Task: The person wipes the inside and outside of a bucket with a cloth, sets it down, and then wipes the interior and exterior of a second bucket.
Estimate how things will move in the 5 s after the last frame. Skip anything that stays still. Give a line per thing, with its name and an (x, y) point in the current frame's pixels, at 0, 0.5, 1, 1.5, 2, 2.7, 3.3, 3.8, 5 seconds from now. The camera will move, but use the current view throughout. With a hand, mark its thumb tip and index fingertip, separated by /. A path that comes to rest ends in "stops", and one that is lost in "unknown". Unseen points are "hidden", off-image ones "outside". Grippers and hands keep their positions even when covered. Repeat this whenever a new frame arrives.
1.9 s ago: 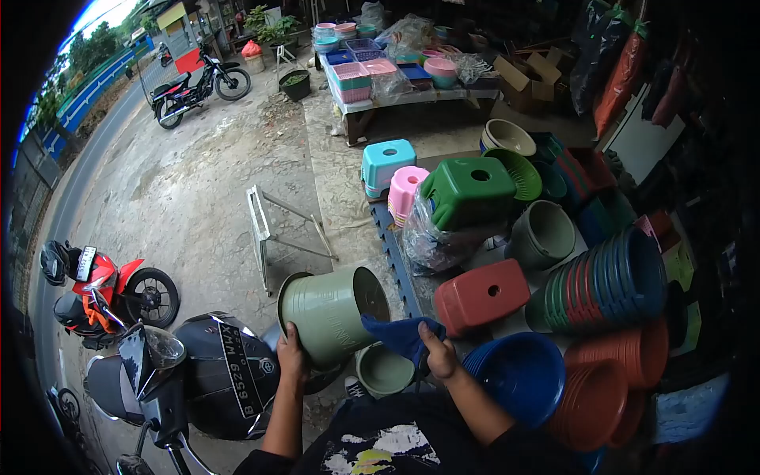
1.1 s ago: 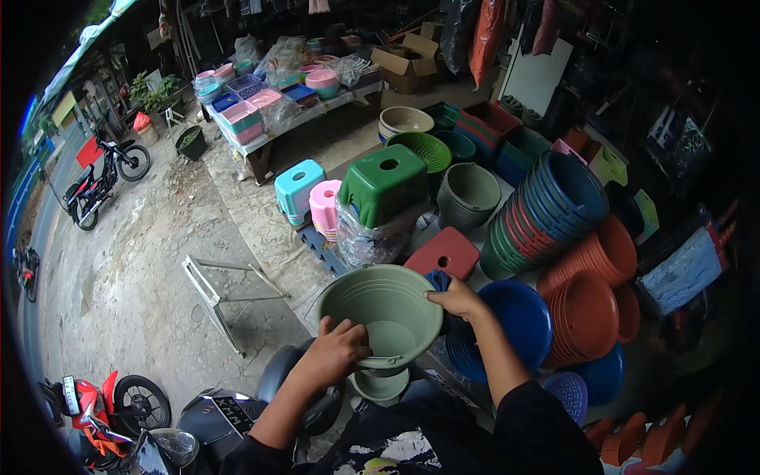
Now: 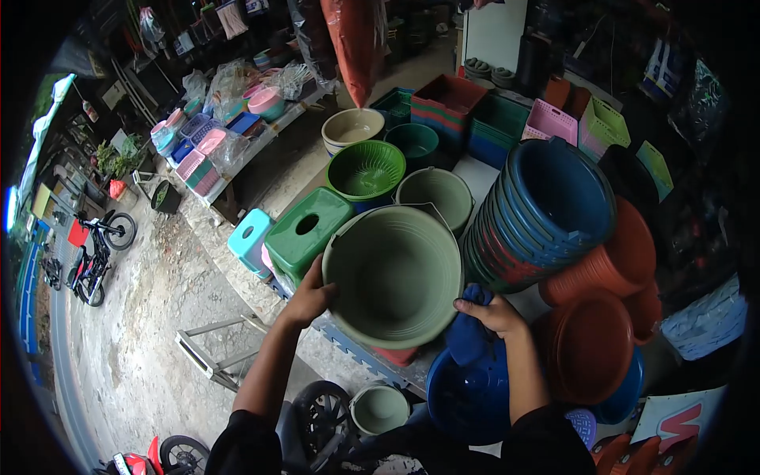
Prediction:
grey-green plastic bucket: (393, 277) (435, 178) (437, 194) (435, 199) stops
blue cloth: (470, 327) (434, 246) (451, 259) (449, 253) (447, 251) (444, 238) (432, 251) (361, 351) (403, 406)
left hand: (336, 289)/(332, 249) (411, 201)/(384, 192) (405, 201)/(393, 186) (409, 208)/(396, 196) (409, 213)/(394, 200) (402, 194)/(409, 174) (404, 207)/(399, 196) (344, 388)/(343, 384) (366, 431)/(358, 429)
right hand: (456, 302)/(462, 301) (452, 218)/(449, 221) (448, 244)/(463, 219) (450, 240)/(456, 220) (452, 239)/(459, 222) (450, 247)/(450, 220) (436, 253)/(453, 237) (365, 358)/(363, 354) (401, 400)/(405, 397)

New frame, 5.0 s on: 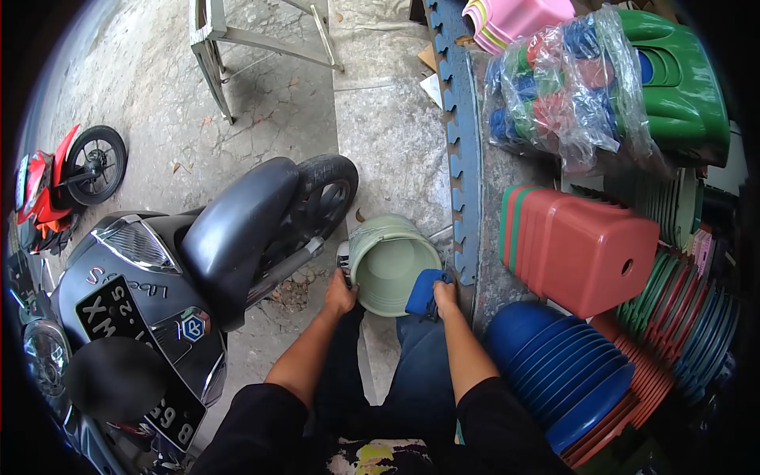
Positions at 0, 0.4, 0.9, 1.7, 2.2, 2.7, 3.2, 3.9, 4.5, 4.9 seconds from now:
grey-green plastic bucket: (395, 272) (392, 294) (479, 454) outside hidden hidden outside outside hidden hidden
blue cloth: (424, 292) (429, 314) (446, 284) (541, 338) hidden outside (584, 473) hidden outside hidden
left hand: (356, 288)/(346, 274) (339, 298)/(343, 272) (344, 458)/(327, 432) unknown
right hand: (433, 287)/(433, 282) (447, 311)/(460, 294) (421, 301)/(453, 262) (519, 392)/(510, 329) unknown

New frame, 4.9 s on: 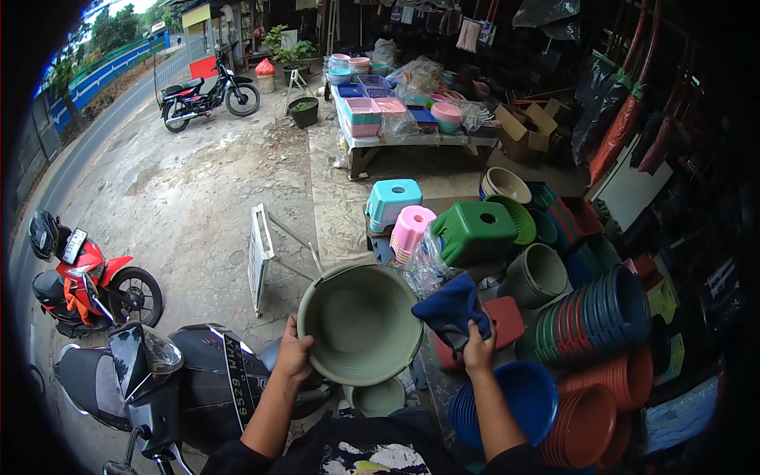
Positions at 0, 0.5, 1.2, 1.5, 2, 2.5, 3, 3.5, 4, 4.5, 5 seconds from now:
grey-green plastic bucket: (360, 324) (370, 333) (389, 350) (387, 352) (359, 333) (372, 334) (383, 336) (385, 336) (368, 322) (374, 327) (391, 360)
blue cloth: (452, 310) (435, 324) (425, 299) (412, 300) (415, 338) (421, 310) (398, 318) (398, 309) (363, 346) (418, 353) (402, 317)
left hand: (317, 344)/(308, 317) (332, 344)/(322, 327) (356, 361)/(354, 330) (349, 366)/(346, 336) (320, 341)/(310, 318) (365, 361)/(362, 353) (364, 345)/(362, 347) (362, 346)/(359, 349) (327, 316)/(342, 319) (326, 319)/(342, 323) (366, 343)/(370, 349)
right hand: (463, 323)/(467, 305) (430, 343)/(441, 313) (406, 333)/(421, 288) (399, 329)/(402, 284) (404, 346)/(416, 330) (412, 333)/(431, 302) (380, 351)/(384, 300) (364, 325)/(381, 287) (348, 386)/(349, 345) (421, 348)/(414, 338) (398, 328)/(396, 333)

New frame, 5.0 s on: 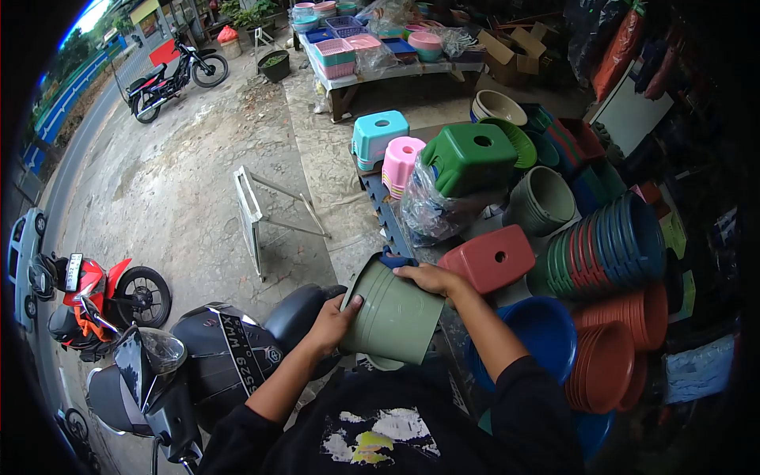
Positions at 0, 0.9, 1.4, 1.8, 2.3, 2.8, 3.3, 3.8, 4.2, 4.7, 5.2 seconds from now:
grey-green plastic bucket: (392, 312) (369, 301) (360, 301) (347, 290) (347, 274) (390, 305) (433, 314) (528, 225) (566, 167) (559, 181) (548, 196)
blue cloth: (398, 262) (431, 291) (407, 277) (438, 292) (419, 315) (450, 280) (486, 285) (583, 244) (605, 201) (580, 212) (563, 231)
left hand: (361, 298)/(367, 303) (330, 296)/(342, 297) (327, 299)/(337, 296) (293, 295)/(311, 292) (327, 301)/(324, 300) (382, 357)/(391, 352) (392, 284)/(377, 250) (505, 234)/(496, 216) (549, 163)/(542, 155) (546, 167)/(542, 164) (534, 183)/(531, 178)
right hand: (394, 276)/(394, 280) (437, 291)/(428, 280) (396, 311)/(394, 270) (455, 299)/(439, 285) (449, 310)/(428, 301) (440, 292)/(448, 278) (480, 303)/(490, 285) (572, 251)/(579, 239) (602, 219)/(615, 194) (572, 221)/(574, 202) (561, 242)/(561, 225)

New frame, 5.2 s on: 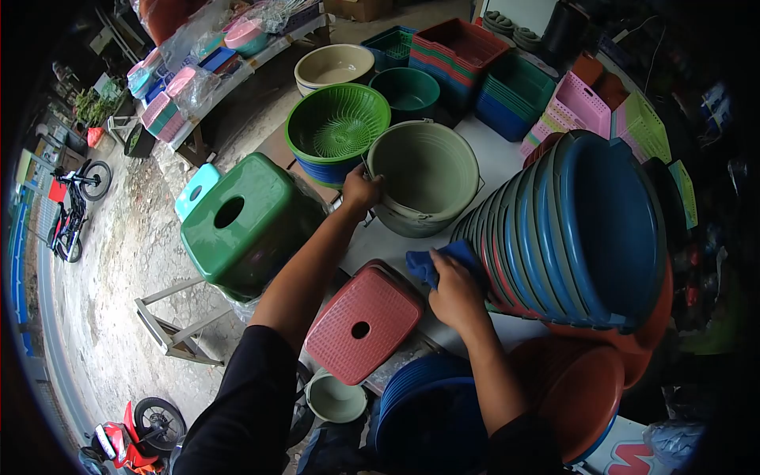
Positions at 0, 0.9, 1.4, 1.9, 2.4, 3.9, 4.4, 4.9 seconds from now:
blue cloth: (442, 264) (415, 245) (355, 304) (275, 416) (351, 403) (362, 400) (366, 398) (353, 409)
left hand: (380, 177)/(376, 167) (377, 175)/(361, 161) (360, 230)/(352, 215) (280, 405)/(281, 402) (307, 420)/(302, 412) (314, 411)/(306, 407) (314, 409)/(307, 408) (301, 418)/(295, 410)
right hand: (441, 289)/(437, 251) (425, 253)/(431, 215) (368, 317)/(365, 276) (287, 425)/(280, 407) (355, 399)/(356, 389) (361, 396)/(366, 383) (366, 394)/(373, 380) (352, 404)/(357, 391)

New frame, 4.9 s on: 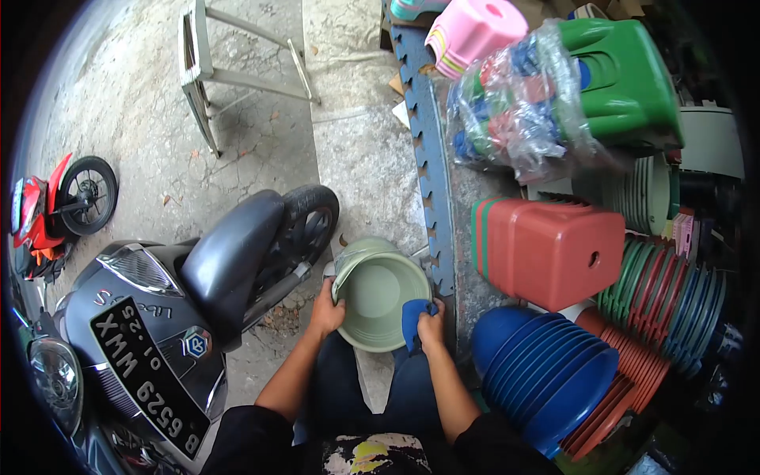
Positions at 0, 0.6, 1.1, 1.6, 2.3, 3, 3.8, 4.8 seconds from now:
grey-green plastic bucket: (381, 300) (407, 326) (438, 358) (442, 355) (509, 390) (485, 383) (499, 406) (467, 428)
blue cloth: (414, 322) (449, 346) (370, 276) (437, 235) (455, 435) (464, 406) (648, 388) (547, 413)
left hand: (341, 302)/(335, 284) (330, 363)/(318, 294) (326, 424)/(302, 326) (300, 424)/(286, 303) outside/(380, 398) (375, 474)/(330, 392) outside/(393, 430) outside
right hand: (423, 316)/(432, 302) (467, 350)/(463, 329) (344, 317)/(333, 264) (430, 293)/(408, 243) (511, 422)/(408, 389) (409, 444)/(414, 392) (650, 369)/(707, 328) (516, 441)/(522, 436)

